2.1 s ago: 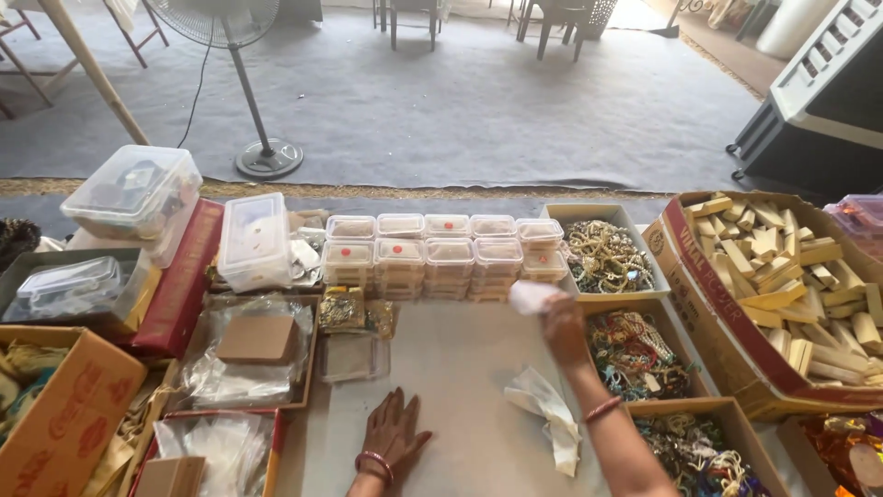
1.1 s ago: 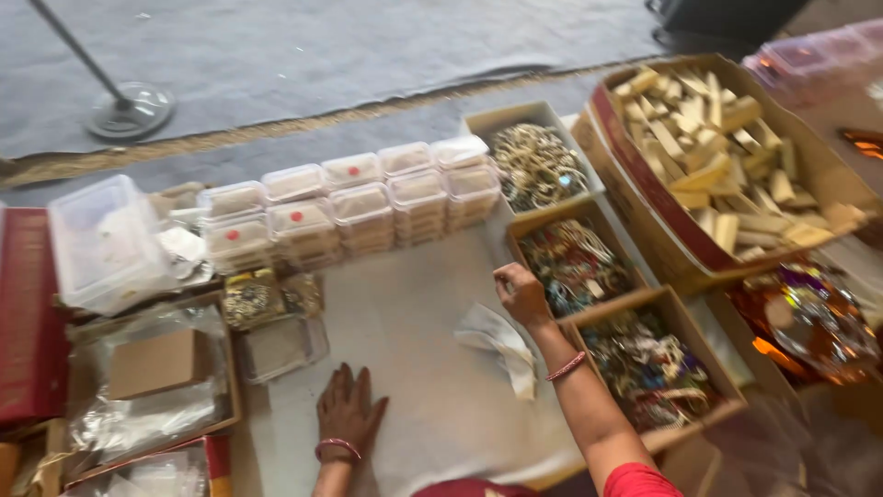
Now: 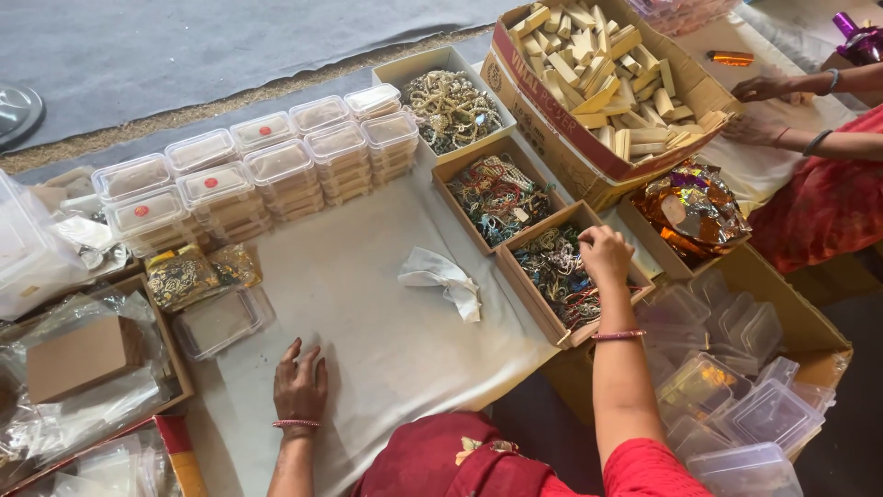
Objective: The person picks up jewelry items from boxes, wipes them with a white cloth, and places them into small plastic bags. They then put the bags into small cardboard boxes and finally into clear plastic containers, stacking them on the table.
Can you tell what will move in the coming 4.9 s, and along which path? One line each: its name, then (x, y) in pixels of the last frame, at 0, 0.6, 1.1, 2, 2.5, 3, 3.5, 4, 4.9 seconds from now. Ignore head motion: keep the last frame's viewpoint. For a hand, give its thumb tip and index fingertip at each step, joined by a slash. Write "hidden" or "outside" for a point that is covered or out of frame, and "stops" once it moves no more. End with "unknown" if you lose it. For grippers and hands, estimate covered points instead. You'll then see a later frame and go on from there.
white wiping cloth: (444, 279) (444, 279) (425, 278) (397, 285) (379, 305) (360, 308) (340, 320) (322, 328) (362, 270)
thin pale bead necklace: (582, 246) (548, 231) (344, 354) (357, 342) (347, 348) (337, 342) (344, 336) (359, 317) (345, 334)
left hand: (320, 360)/(314, 348) (330, 365)/(326, 356) (297, 380)/(293, 371) (329, 381)/(314, 374) (316, 383)/(313, 370) (334, 379)/(309, 350) stops
right hand: (583, 240)/(583, 237) (553, 215)/(550, 211) (423, 296)/(426, 268) (414, 302)/(398, 295) (402, 322)/(384, 317) (388, 325)/(368, 314) (377, 329)/(353, 322) (358, 346)/(335, 337) (389, 309)/(368, 292)

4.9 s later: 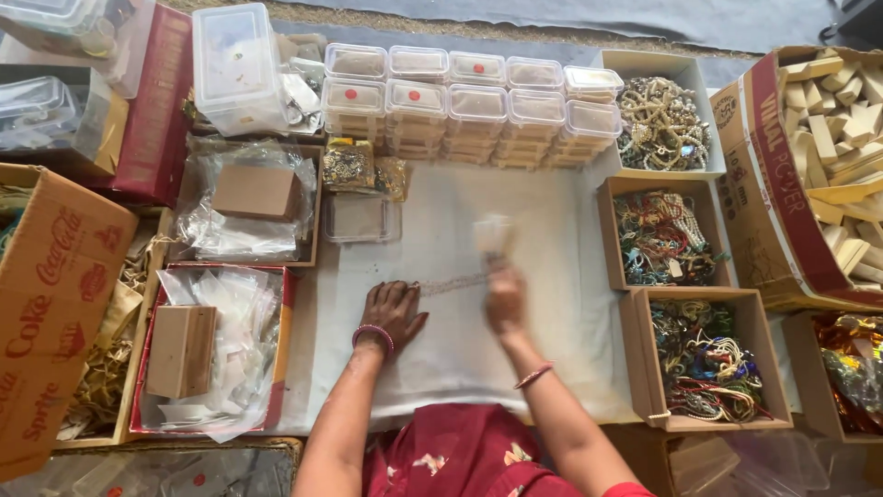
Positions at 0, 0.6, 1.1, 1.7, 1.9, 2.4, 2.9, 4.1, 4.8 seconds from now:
white wiping cloth: (494, 236) (483, 240) (517, 246) (520, 249) (412, 276) (475, 247) (544, 257) (551, 286) (551, 286)
thin pale bead necklace: (455, 284) (449, 287) (465, 282) (465, 287) (476, 281) (455, 292) (464, 292) (446, 300) (439, 300)
left hand: (424, 315)/(415, 283) (422, 318)/(413, 289) (421, 314)/(413, 288) (417, 315)/(416, 295) (417, 315)/(420, 300) (415, 312)/(416, 303) (416, 311)/(416, 303) (417, 276)/(447, 296) (413, 280)/(423, 287)
right hand: (501, 284)/(491, 258) (491, 288)/(480, 260) (530, 282)/(523, 260) (534, 283)/(525, 262) (453, 303)/(427, 285) (494, 285)/(479, 265) (552, 292)/(539, 267) (457, 292)/(455, 294) (449, 314)/(452, 307)

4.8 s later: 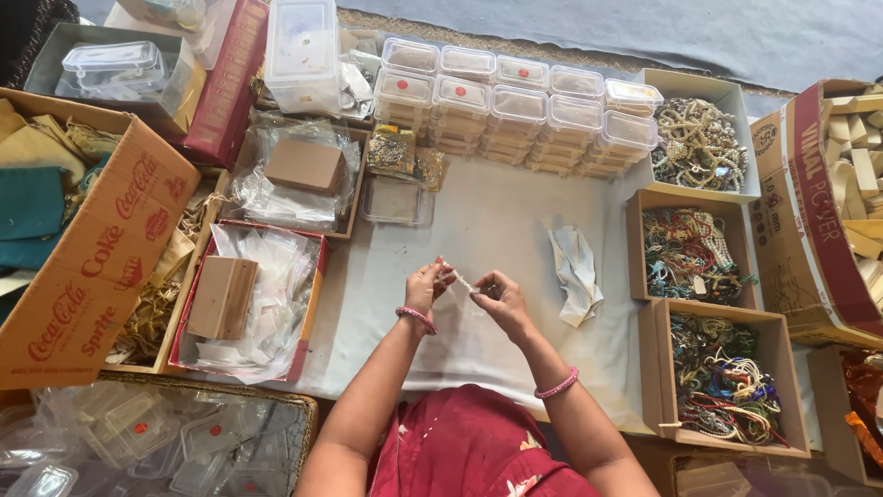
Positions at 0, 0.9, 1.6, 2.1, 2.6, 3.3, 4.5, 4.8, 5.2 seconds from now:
thin pale bead necklace: (464, 282) (457, 270) (457, 272) (469, 280) (469, 288) (476, 287) (484, 302) stops
small clear plastic bag: hidden hidden hidden hidden hidden hidden hidden (275, 257) (421, 274)
left hand: (440, 261)/(449, 268) (452, 262)/(458, 257) (455, 260)/(463, 264) (459, 261)/(471, 279) (469, 278)/(462, 296) (478, 295)/(473, 290) (326, 252)/(305, 236) (330, 256)/(311, 244) (408, 267)/(413, 247)
right hand: (472, 294)/(476, 289) (456, 312)/(457, 307) (463, 301)/(466, 293) (483, 283)/(486, 285) (476, 292)/(474, 290) (494, 283)/(470, 280) (493, 291)/(481, 288) stops

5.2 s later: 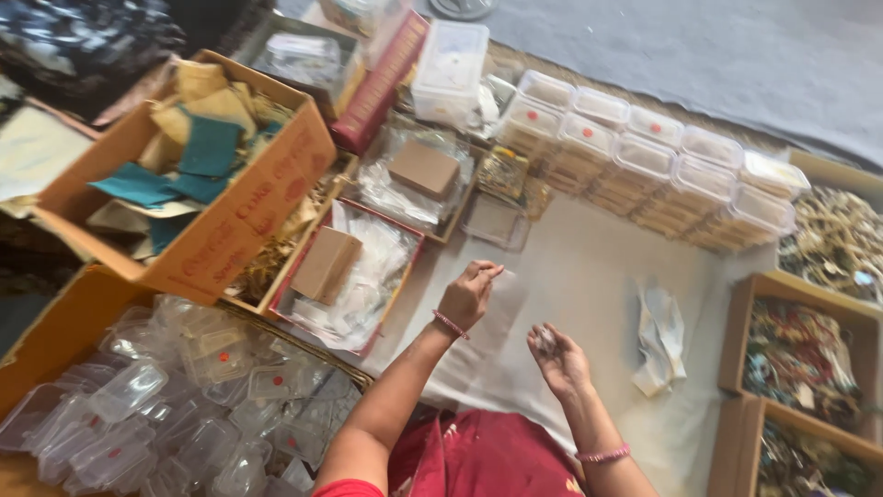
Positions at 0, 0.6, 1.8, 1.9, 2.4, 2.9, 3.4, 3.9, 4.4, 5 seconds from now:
thin pale bead necklace: (546, 338) (541, 343) (529, 344) (531, 338) (532, 330) (538, 377) (544, 382) (543, 351) (525, 334) (564, 350)
small clear plastic bag: (499, 294) (497, 298) (526, 345) (529, 339) (532, 330) (532, 363) (544, 376) (546, 339) (526, 331) (563, 344)
left hand: (490, 284)/(500, 267) (505, 332)/(509, 320) (528, 353)/(535, 324) (534, 358)/(532, 325) (542, 344)/(539, 322) (504, 308)/(499, 281) (520, 356)/(516, 325) (540, 344)/(542, 331) (518, 334)/(524, 327) (340, 196)/(335, 190)
right hand: (559, 333)/(546, 326) (555, 335)/(543, 328) (537, 339)/(534, 341) (535, 337)/(539, 337) (534, 334)/(536, 315) (576, 318)/(578, 310) (531, 362)/(537, 350) (550, 345)/(545, 341) (539, 347)/(538, 328) (573, 345)/(569, 342)

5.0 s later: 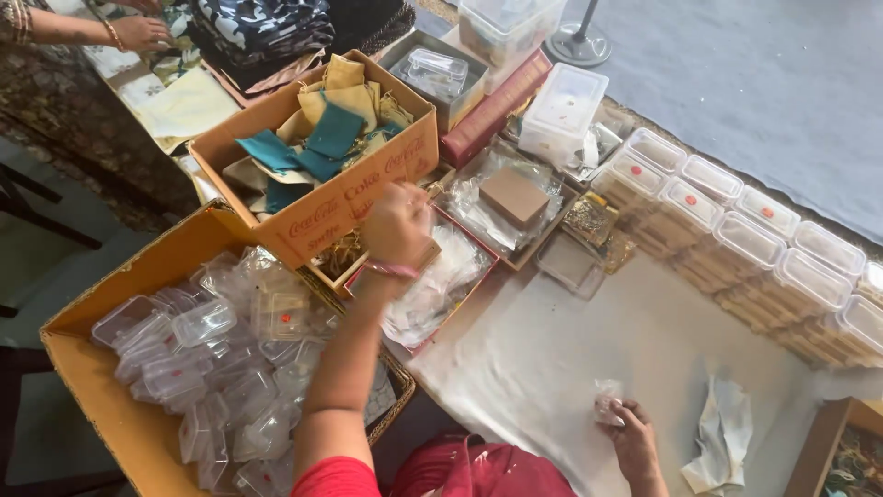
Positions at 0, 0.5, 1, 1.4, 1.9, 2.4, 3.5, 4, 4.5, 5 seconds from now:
thin pale bead necklace: (607, 409) (619, 392) (619, 398) (614, 393) (619, 404) (614, 412) hidden hidden hidden hidden
small clear plastic bag: (607, 402) (620, 387) (620, 393) (615, 389) (622, 399) (616, 406) (576, 386) hidden hidden hidden
beige cloth pouch: hidden hidden (284, 154) (567, 263) (571, 336) (568, 337) (573, 344) (578, 342) (573, 341) (568, 335)
left hand: (426, 203)/(423, 196) (288, 177)/(264, 161) (272, 112)/(265, 98) (517, 238)/(537, 237) (543, 346)/(558, 338) (562, 378)/(566, 369) (553, 381)/(569, 370) (552, 378)/(565, 368) (552, 374)/(555, 358) (555, 376)/(554, 366)
right hand: (616, 406)/(613, 401) (632, 394)/(626, 385) (632, 402)/(631, 397) (621, 401)/(620, 394) (624, 407)/(625, 402) (619, 414)/(617, 408) (572, 385)/(577, 387) (570, 380)/(576, 372) (567, 377)/(573, 362) (565, 362)/(568, 346)

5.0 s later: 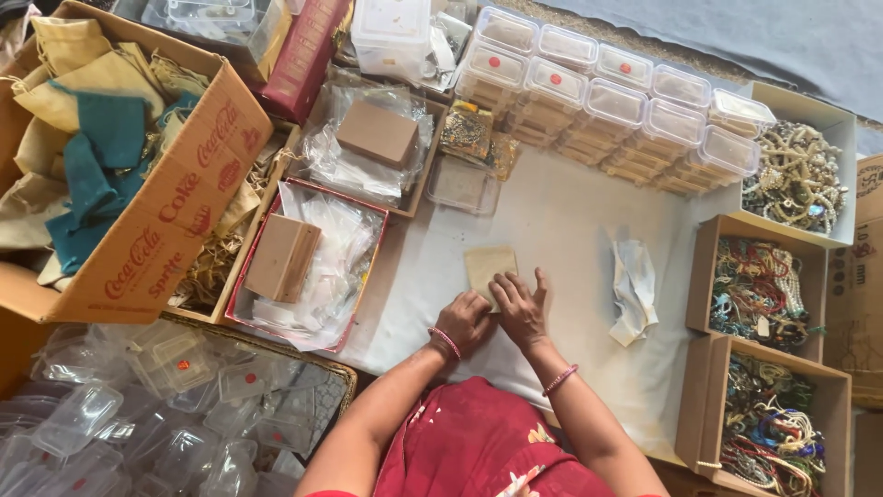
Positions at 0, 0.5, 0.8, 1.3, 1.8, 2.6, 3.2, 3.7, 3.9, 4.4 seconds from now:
beige cloth pouch: (491, 272) (490, 266) (491, 268) (496, 280) (494, 283) (496, 278) (488, 297) (492, 299) (490, 298) (503, 314)
left hand: (489, 316)/(486, 308) (489, 322)/(487, 313) (485, 324)/(496, 294) (477, 315)/(483, 301) (465, 309)/(467, 306) (491, 319)/(492, 303) (478, 318)/(491, 307) (481, 295)/(483, 277) (486, 305)/(479, 287) (498, 309)/(493, 292)
right hand: (495, 298)/(494, 283) (489, 290)/(488, 282) (501, 319)/(498, 290) (526, 312)/(524, 300) (524, 314)/(526, 311) (505, 324)/(507, 306) (497, 334)/(501, 319) (493, 295)/(499, 286) (502, 301)/(507, 296) (496, 324)/(493, 309)

